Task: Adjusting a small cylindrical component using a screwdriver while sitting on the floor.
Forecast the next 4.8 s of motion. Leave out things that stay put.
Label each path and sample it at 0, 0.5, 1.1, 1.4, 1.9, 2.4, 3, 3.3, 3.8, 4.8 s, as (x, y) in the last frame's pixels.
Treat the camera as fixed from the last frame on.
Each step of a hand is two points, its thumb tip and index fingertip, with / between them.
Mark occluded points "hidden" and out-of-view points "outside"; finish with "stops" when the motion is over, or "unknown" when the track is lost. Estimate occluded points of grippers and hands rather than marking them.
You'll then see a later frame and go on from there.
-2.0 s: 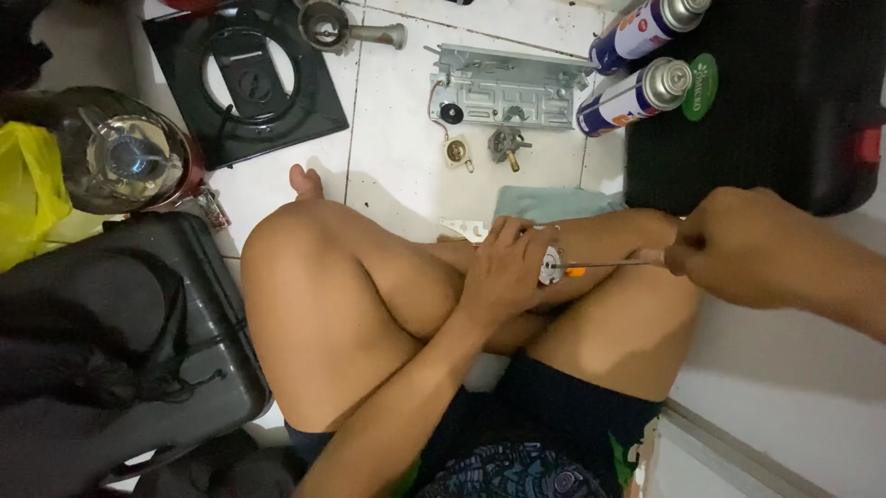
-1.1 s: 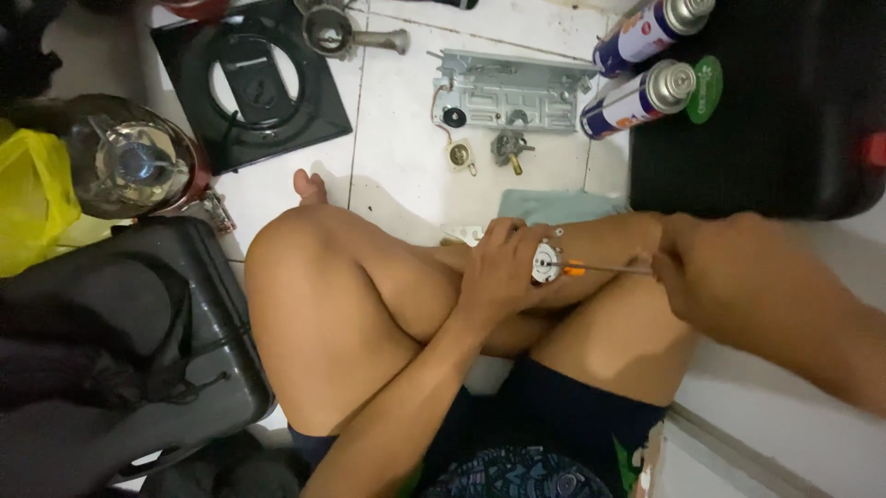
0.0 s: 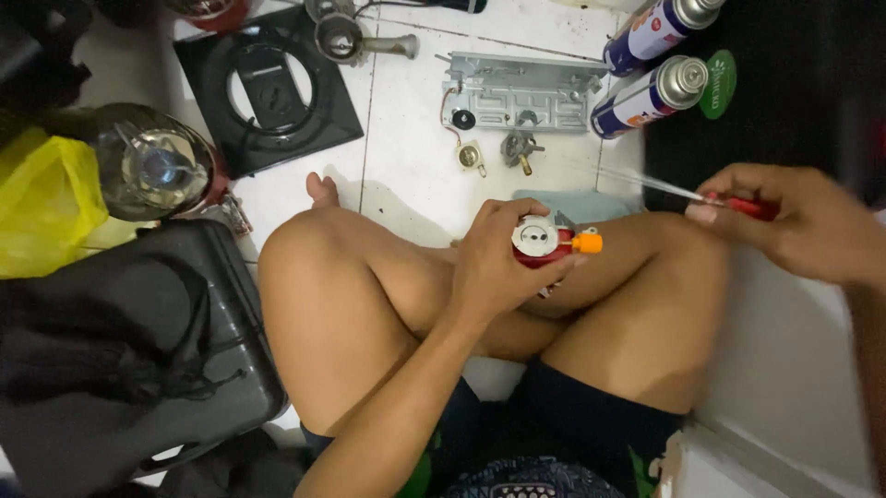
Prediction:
small red camping stove with orange knob: (543, 246) (609, 248) (633, 245) (638, 287) (643, 284) (565, 278) (550, 290) (543, 292) (543, 301) (549, 299)
red-handled screwdriver: (687, 194) (608, 204) (574, 196) (579, 200) (585, 199) (647, 195) (622, 246) (633, 256) (645, 285) (644, 339)
left hand: (577, 264)/(542, 213) (659, 265)/(600, 198) (686, 261)/(632, 186) (647, 242)/(622, 191) (590, 167)/(622, 202) (555, 238)/(551, 213) (577, 316)/(550, 270) (562, 309)/(551, 269) (555, 320)/(562, 286) (556, 319)/(569, 289)
right hand: (698, 217)/(701, 219) (623, 245)/(617, 232) (616, 272)/(629, 258) (623, 251)/(626, 235) (624, 218)/(612, 210) (650, 211)/(628, 215) (627, 272)/(634, 245) (645, 284)/(649, 255) (667, 307)/(661, 279) (648, 354)/(660, 338)

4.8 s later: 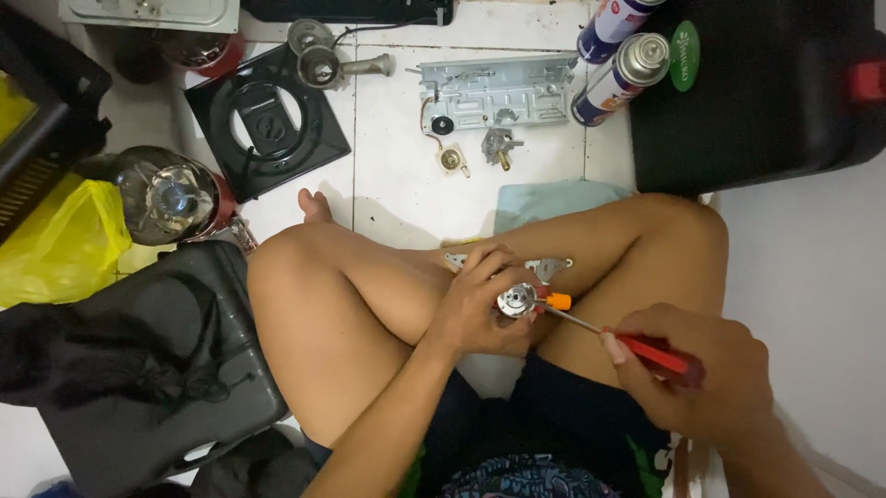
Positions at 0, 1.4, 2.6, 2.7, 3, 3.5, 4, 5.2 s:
red-handled screwdriver: (605, 333) (581, 335) (561, 325) (544, 323) (543, 321) (542, 316) (578, 314) (578, 309)
right hand: (611, 349)/(621, 331) (592, 364)/(589, 346) (586, 331)/(590, 320) (587, 356)/(577, 334) (575, 379)/(557, 359) (598, 348)/(602, 340) (611, 316)/(625, 315) (635, 313)/(607, 304)

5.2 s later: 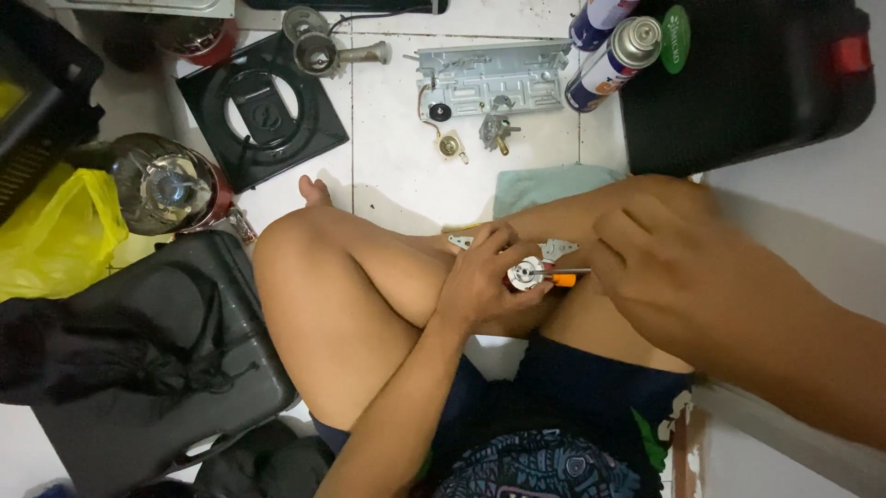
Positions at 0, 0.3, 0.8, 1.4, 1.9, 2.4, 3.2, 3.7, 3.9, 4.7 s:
red-handled screwdriver: (584, 270) (588, 264) (577, 224) (594, 241) (592, 236) (592, 236) (592, 229) (621, 220) (614, 227) (607, 233)
left hand: (545, 283)/(540, 254) (544, 283)/(540, 252) (545, 283)/(538, 254) (539, 278)/(533, 245) stops
right hand: (638, 270)/(611, 263) (574, 290)/(585, 246) (578, 231)/(572, 199) (645, 234)/(633, 210) (663, 231)/(634, 205) (649, 231)/(627, 209) (662, 226)/(637, 186) (698, 223)/(687, 186) (687, 226)/(674, 193) (669, 236)/(655, 202)

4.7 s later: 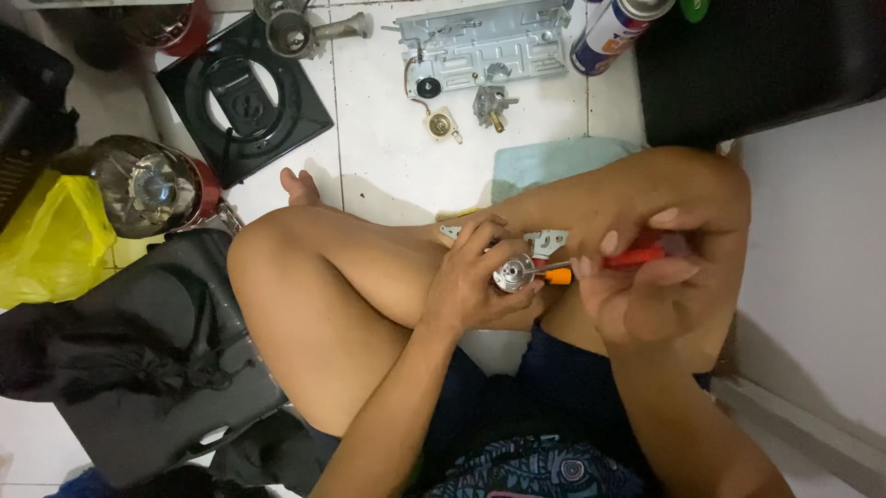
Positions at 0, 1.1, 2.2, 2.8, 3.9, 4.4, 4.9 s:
red-handled screwdriver: (604, 261) (597, 251) (609, 244) (608, 246) (617, 243) stops
left hand: (537, 285)/(529, 249) (539, 287)/(532, 249) (542, 287)/(533, 251) (542, 286)/(533, 250) (549, 291)/(531, 252) (551, 304)/(530, 253) (550, 292)/(533, 255)
right hand: (678, 271)/(665, 221) (674, 252)/(639, 211) (699, 241)/(663, 198) (693, 245)/(663, 203) (729, 247)/(677, 201) (744, 240)/(693, 198) (716, 239)/(679, 197)

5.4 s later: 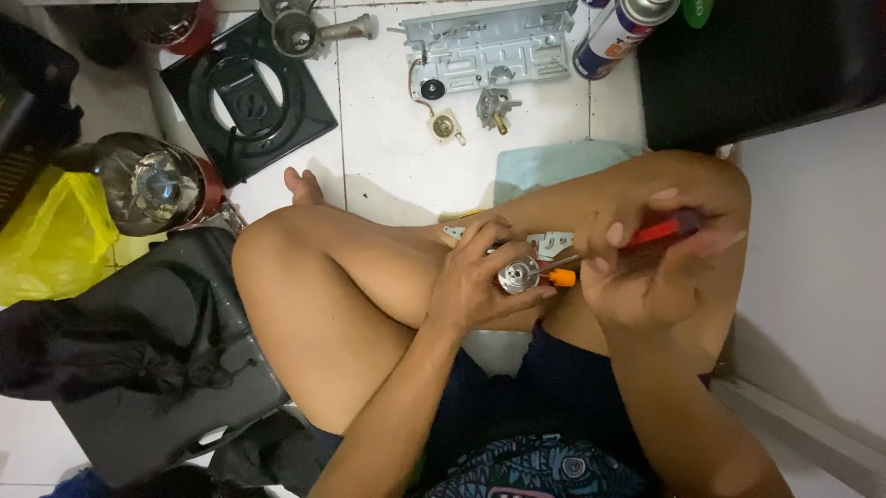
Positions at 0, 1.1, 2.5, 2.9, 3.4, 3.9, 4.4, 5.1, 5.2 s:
red-handled screwdriver: (615, 248) (600, 242) (624, 232) (619, 240) (617, 261) (596, 261) (591, 257) (611, 263) (613, 265)
right hand: (708, 247)/(666, 206) (684, 220)/(627, 200) (702, 216)/(665, 180) (696, 237)/(674, 189) (691, 275)/(657, 215) (627, 283)/(649, 223) (659, 259)/(594, 224) (638, 275)/(655, 232) (654, 261)/(631, 244)

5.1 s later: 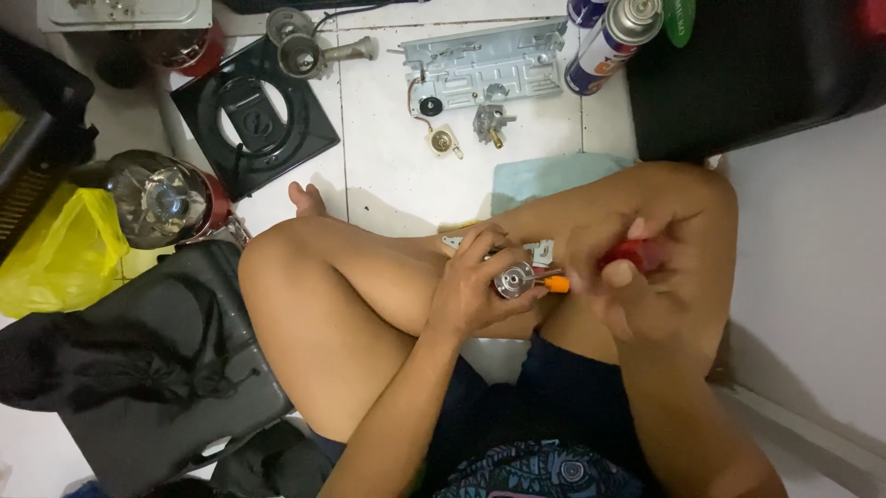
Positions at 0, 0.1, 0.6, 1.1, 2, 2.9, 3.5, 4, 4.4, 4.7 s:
red-handled screwdriver: (597, 263) (598, 264) (584, 261) (588, 261) (589, 261) (600, 275) (554, 269) (562, 266) (542, 271) (589, 266)
right hand: (622, 273)/(637, 233) (635, 259)/(615, 244) (668, 280)/(619, 235) (671, 258)/(611, 228) (648, 254)/(600, 241) (664, 267)/(606, 270) (637, 238)/(631, 275) (626, 260)/(608, 275) (612, 228)/(635, 265) (694, 223)/(658, 263)

